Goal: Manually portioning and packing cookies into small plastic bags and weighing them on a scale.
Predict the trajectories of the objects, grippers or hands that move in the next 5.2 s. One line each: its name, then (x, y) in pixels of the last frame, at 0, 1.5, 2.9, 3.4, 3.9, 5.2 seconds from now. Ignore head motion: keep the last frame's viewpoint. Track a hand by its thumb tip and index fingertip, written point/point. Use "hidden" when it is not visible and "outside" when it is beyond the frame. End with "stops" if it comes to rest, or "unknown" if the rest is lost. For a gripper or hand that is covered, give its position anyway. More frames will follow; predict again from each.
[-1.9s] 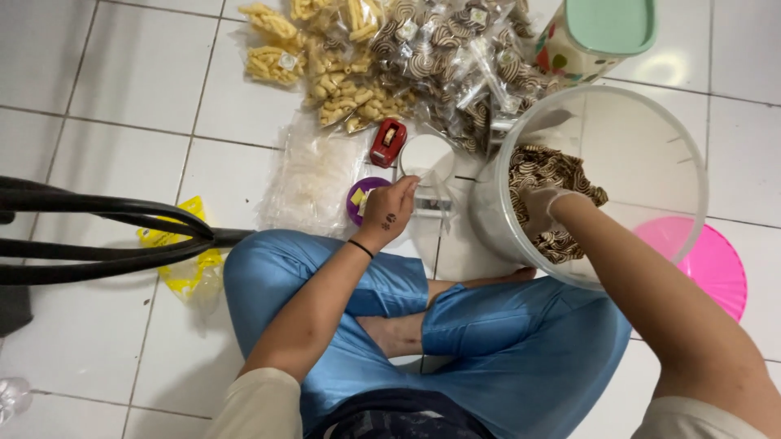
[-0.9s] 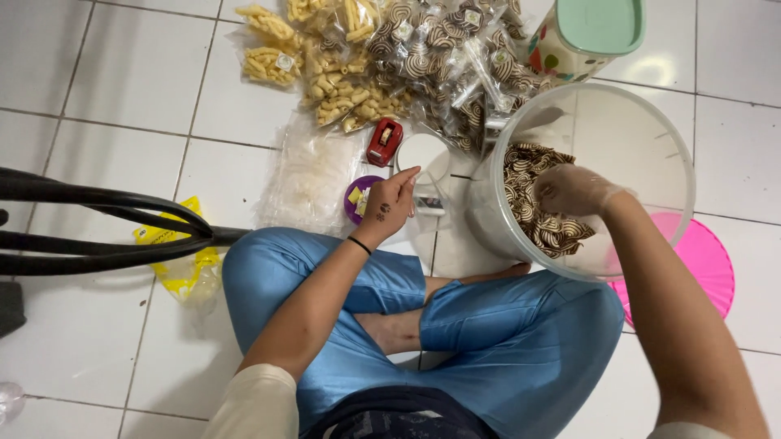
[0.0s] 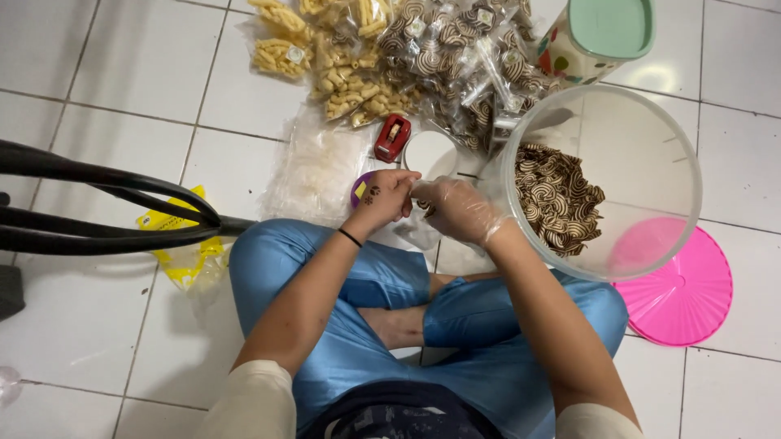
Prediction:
small clear plastic cookie bag: (417, 219) (428, 198) (423, 194) (418, 184) (421, 171) (421, 174)
left hand: (409, 180)/(421, 178) (401, 162)/(405, 180) (385, 160)/(404, 178) (375, 153)/(395, 169) (387, 151)/(398, 147) (393, 164)/(397, 166)
right hand: (431, 218)/(415, 199) (514, 165)/(513, 172) (556, 158)/(559, 149) (463, 178)/(473, 177) (434, 182)/(433, 178) (453, 169)/(451, 172)

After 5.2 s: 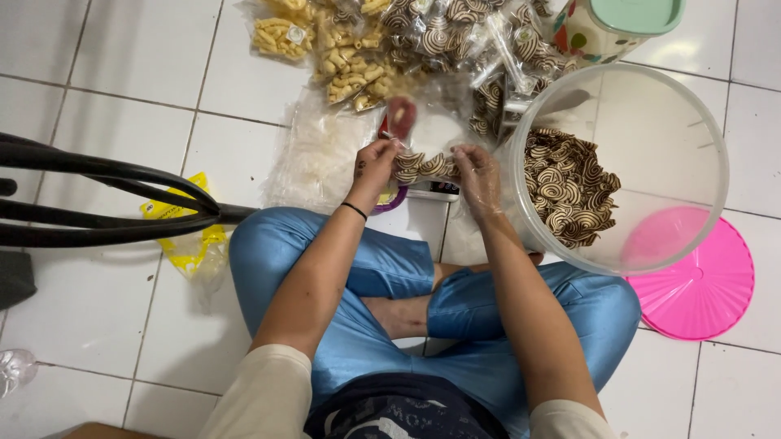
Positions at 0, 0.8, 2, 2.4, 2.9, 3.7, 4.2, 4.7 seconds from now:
small clear plastic cookie bag: (425, 154) (431, 140) (429, 142) (426, 141) (401, 173) (437, 180) (445, 175) (437, 176)
left hand: (396, 143)/(400, 146) (413, 125)/(400, 116) (395, 140)/(398, 142) (397, 147)/(398, 149) (390, 147)/(393, 156) (414, 153)/(415, 172) (411, 146)/(426, 166) (406, 150)/(421, 169)
right hand: (457, 148)/(455, 151) (453, 152)/(469, 127) (445, 141)/(473, 128) (446, 134)/(469, 119) (417, 195)/(422, 191) (453, 178)/(455, 179) (485, 196)/(485, 201) (526, 210)/(528, 186)

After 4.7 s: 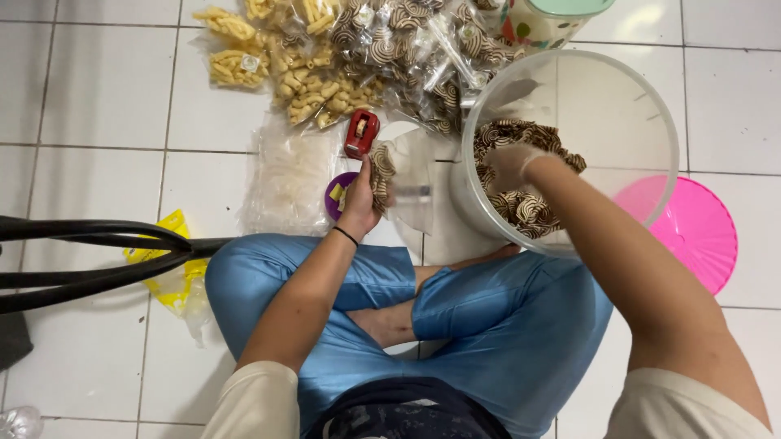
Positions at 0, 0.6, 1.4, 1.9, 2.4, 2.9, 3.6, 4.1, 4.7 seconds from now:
brown striped cookie piece: hidden hidden (488, 155) (408, 176) hidden hidden hidden hidden hidden
left hand: (365, 155)/(383, 172) (366, 155)/(382, 171) (357, 151)/(384, 165) (350, 148)/(376, 162) (351, 148)/(381, 158) (351, 148)/(383, 157) (350, 147)/(383, 157) (356, 145)/(369, 150) (398, 167)/(395, 190)
right hand: (493, 199)/(494, 174) (489, 191)/(489, 184) (486, 156)/(492, 161) (423, 181)/(425, 178) (409, 180)/(406, 167) (416, 179)/(411, 164) (416, 176)/(407, 169) (415, 175)/(406, 168) (412, 192)/(408, 193)

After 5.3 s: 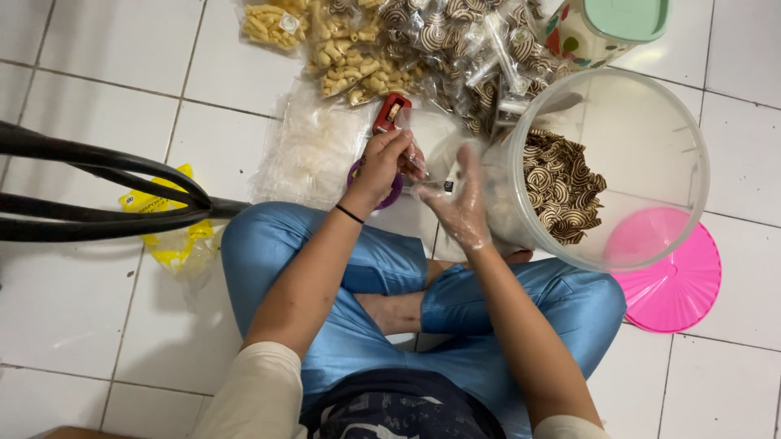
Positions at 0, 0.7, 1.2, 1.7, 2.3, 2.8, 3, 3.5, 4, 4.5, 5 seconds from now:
small clear plastic cookie bag: (417, 159) (426, 161) (439, 143) (435, 144) (436, 147) (434, 148) (435, 145) (426, 149) (410, 175) (417, 199) (425, 195)
left hand: (408, 133)/(408, 156) (408, 150)/(409, 150) (389, 147)/(390, 150) (388, 147)/(389, 146) (387, 148)/(390, 151) (390, 148)/(393, 152) (390, 148)/(395, 152) (395, 149)/(396, 157) (407, 155)/(405, 168) (413, 175)/(407, 193) (425, 183)/(424, 194)
right hand: (417, 188)/(466, 143) (446, 160)/(448, 153) (466, 134)/(463, 138) (461, 158)/(480, 138) (456, 171)/(464, 156) (459, 163)/(467, 152) (456, 160)/(476, 134) (448, 139)/(450, 138) (430, 194)/(428, 193) (401, 223)/(421, 204) (430, 192)/(432, 196)

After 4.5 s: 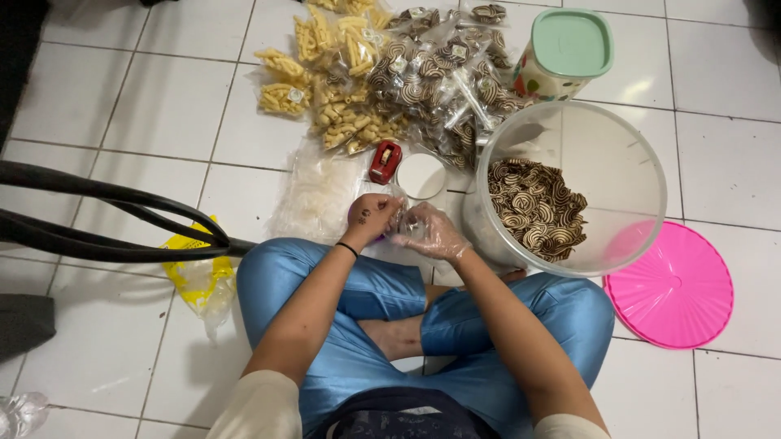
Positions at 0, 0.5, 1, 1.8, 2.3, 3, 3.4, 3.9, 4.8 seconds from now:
small clear plastic cookie bag: (406, 223) (414, 219) (418, 212) (417, 203) (414, 211) (415, 217) (415, 216) (412, 209) (406, 206)
left hand: (400, 202)/(397, 218) (410, 207)/(413, 218) (398, 203)/(397, 218) (387, 179)/(405, 193) (384, 186)/(399, 198) (387, 187)/(400, 199) (386, 190)/(398, 202) (379, 183)/(400, 195) (374, 180)/(392, 194)
right hand: (391, 244)/(410, 226) (418, 216)/(421, 220) (440, 207)/(438, 206) (450, 204)/(448, 190) (503, 217)/(498, 197) (494, 222)/(500, 222) (497, 214)/(501, 218) (537, 168)/(538, 161) (423, 185)/(415, 176)

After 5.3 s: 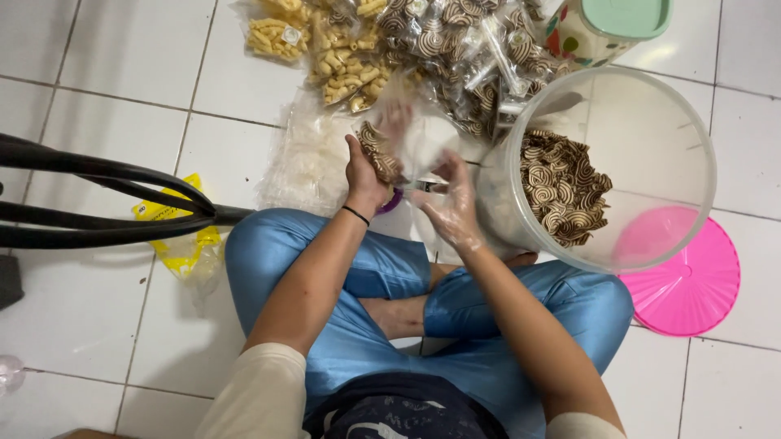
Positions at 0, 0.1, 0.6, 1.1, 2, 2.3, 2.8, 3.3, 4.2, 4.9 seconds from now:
small clear plastic cookie bag: (393, 141) (395, 143) (438, 139) (436, 139) (436, 139) (436, 139) (435, 139) (419, 160) (428, 181) (408, 166)
left hand: (346, 136)/(372, 136) (349, 134)/(374, 133) (374, 142)/(378, 152) (395, 147)/(399, 157) (398, 156)/(402, 162) (400, 152)/(405, 159) (401, 152)/(406, 156) (403, 151)/(405, 149) (412, 174)/(413, 167) (392, 145)/(405, 162)
right hand: (409, 190)/(442, 153) (408, 177)/(424, 156) (459, 127)/(458, 129) (460, 201)/(458, 198) (434, 233)/(441, 236) (436, 166)/(451, 163) (456, 131)/(459, 134) (440, 153)/(443, 149) (449, 174)/(451, 177) (414, 190)/(425, 186)

